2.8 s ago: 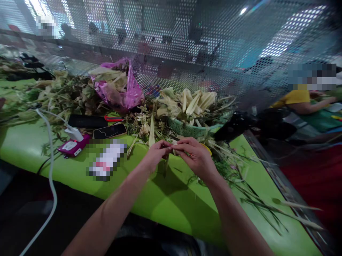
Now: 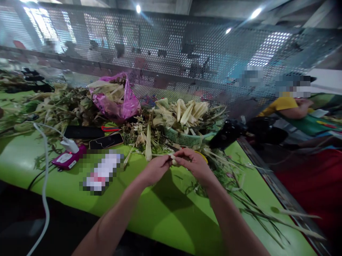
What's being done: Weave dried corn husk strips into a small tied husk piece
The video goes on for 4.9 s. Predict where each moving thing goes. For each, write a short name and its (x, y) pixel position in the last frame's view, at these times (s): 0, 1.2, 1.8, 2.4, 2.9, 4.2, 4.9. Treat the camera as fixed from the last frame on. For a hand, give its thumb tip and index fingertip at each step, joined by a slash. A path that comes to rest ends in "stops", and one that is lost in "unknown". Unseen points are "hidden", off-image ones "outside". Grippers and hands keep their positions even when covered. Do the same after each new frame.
small woven corn husk piece: (173, 159) (172, 151) stops
left hand: (173, 162)/(175, 166) (169, 154)/(169, 152) (169, 157)/(173, 155) (166, 156)/(171, 155) (169, 156)/(172, 153) (167, 153)/(169, 152) (165, 151)/(165, 149)

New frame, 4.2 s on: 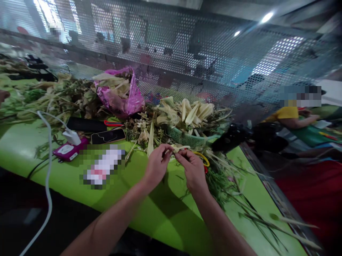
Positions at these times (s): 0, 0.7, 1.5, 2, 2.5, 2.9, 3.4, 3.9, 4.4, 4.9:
small woven corn husk piece: (175, 150) (173, 151) (172, 150) (172, 151) (171, 151) (176, 155) (176, 158) (181, 161) (168, 147) (170, 152)
left hand: (170, 152)/(173, 151) (168, 150)/(169, 148) (172, 151)/(171, 151) (171, 151)/(171, 152) (169, 149)/(170, 151) (177, 155)/(176, 159) (183, 165)/(184, 165) (186, 168)/(182, 172) (169, 150)/(167, 148) (170, 151)/(171, 150)
right hand: (177, 154)/(177, 157) (177, 157)/(176, 159) (175, 158)/(177, 162) (175, 156)/(177, 160) (176, 156)/(179, 161) (182, 153)/(182, 153) (180, 156)/(177, 153) (183, 151)/(184, 152) (169, 156)/(169, 153) (172, 157)/(176, 161)

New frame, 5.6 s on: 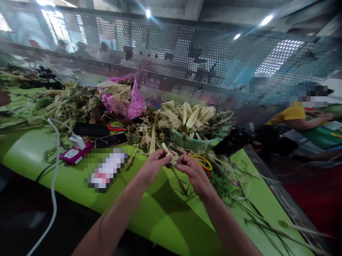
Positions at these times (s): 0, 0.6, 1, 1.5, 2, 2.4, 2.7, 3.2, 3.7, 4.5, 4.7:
small woven corn husk piece: (173, 159) (173, 158) (173, 158) (178, 160) (180, 162) (172, 156) (172, 156) (171, 158) (171, 156) (172, 159) (173, 158)
left hand: (174, 157)/(173, 156) (175, 157)/(178, 160) (174, 157)/(170, 163) (182, 164)/(187, 163) (183, 169)/(183, 176) (170, 152)/(173, 151) (174, 156)/(175, 155) (172, 156)/(173, 158) (172, 155)/(174, 156) (173, 156)/(169, 162) (173, 157)/(168, 162)
right hand: (177, 165)/(182, 167) (178, 160)/(179, 163) (180, 157)/(182, 161) (179, 159)/(176, 160) (181, 157)/(182, 159) (178, 158)/(179, 166) (175, 160)/(177, 169) (174, 163)/(182, 172) (181, 159)/(178, 160) (177, 160)/(179, 162) (178, 159)/(180, 162)

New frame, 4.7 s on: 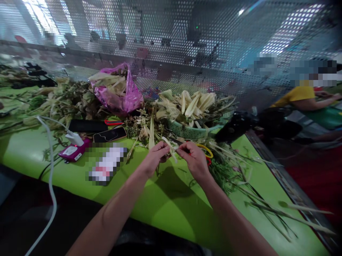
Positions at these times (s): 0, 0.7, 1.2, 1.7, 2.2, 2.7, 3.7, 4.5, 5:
small woven corn husk piece: (172, 149) (178, 149) (180, 149) (177, 148) (177, 151) (179, 152) (176, 148) (170, 145) (178, 147)
left hand: (172, 147)/(168, 153) (179, 156)/(179, 159) (180, 154)/(178, 157) (176, 150)/(173, 151) (175, 153)/(171, 157) (177, 155)/(174, 159) (176, 152)/(175, 149) (172, 148)/(170, 146) (175, 156)/(180, 148)
right hand: (177, 149)/(179, 152) (178, 150)/(180, 152) (181, 146)/(180, 144) (177, 151)/(177, 148) (174, 155)/(174, 152) (177, 158)/(179, 155) (180, 148)/(180, 153) (176, 155)/(172, 148) (185, 146)/(184, 147)

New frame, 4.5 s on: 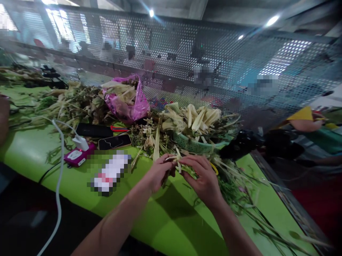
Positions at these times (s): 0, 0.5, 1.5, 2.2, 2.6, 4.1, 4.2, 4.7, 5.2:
small woven corn husk piece: (177, 159) (186, 163) (182, 162) (184, 163) (185, 164) (183, 163) (185, 162) (187, 165) (188, 162)
left hand: (179, 163)/(177, 160) (182, 172)/(187, 164) (185, 167)/(179, 164) (186, 168)/(183, 167) (183, 169)/(182, 170) (183, 167)/(181, 167) (183, 165)/(182, 166) (185, 173)/(179, 171) (184, 165)/(184, 173)
right hand: (183, 170)/(180, 162) (193, 162)/(191, 163) (188, 165)/(188, 165) (187, 166)/(186, 167) (186, 166)/(186, 159) (183, 165)/(182, 165) (185, 164)/(186, 166) (192, 161)/(192, 164) (199, 157)/(198, 159)

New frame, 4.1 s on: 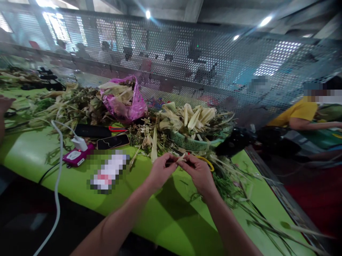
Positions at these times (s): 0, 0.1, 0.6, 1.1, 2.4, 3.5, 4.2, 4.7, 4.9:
small woven corn husk piece: (179, 159) (181, 158) (183, 161) (184, 159) (178, 158) (185, 163) (169, 150) (170, 142) (168, 143)
left hand: (179, 164)/(178, 163) (179, 162)/(179, 163) (181, 169)/(176, 168) (180, 161)/(181, 169) (170, 161)/(170, 162) (185, 171)/(185, 166) (170, 150)/(166, 149) (174, 144)/(169, 142) (172, 146)/(167, 144)
right hand: (179, 162)/(179, 161) (181, 160)/(182, 162) (187, 157)/(188, 160) (194, 154)/(194, 155) (214, 153)/(215, 156) (191, 160)/(193, 162) (180, 158)/(179, 156) (180, 163)/(180, 162) (180, 163)/(180, 164)

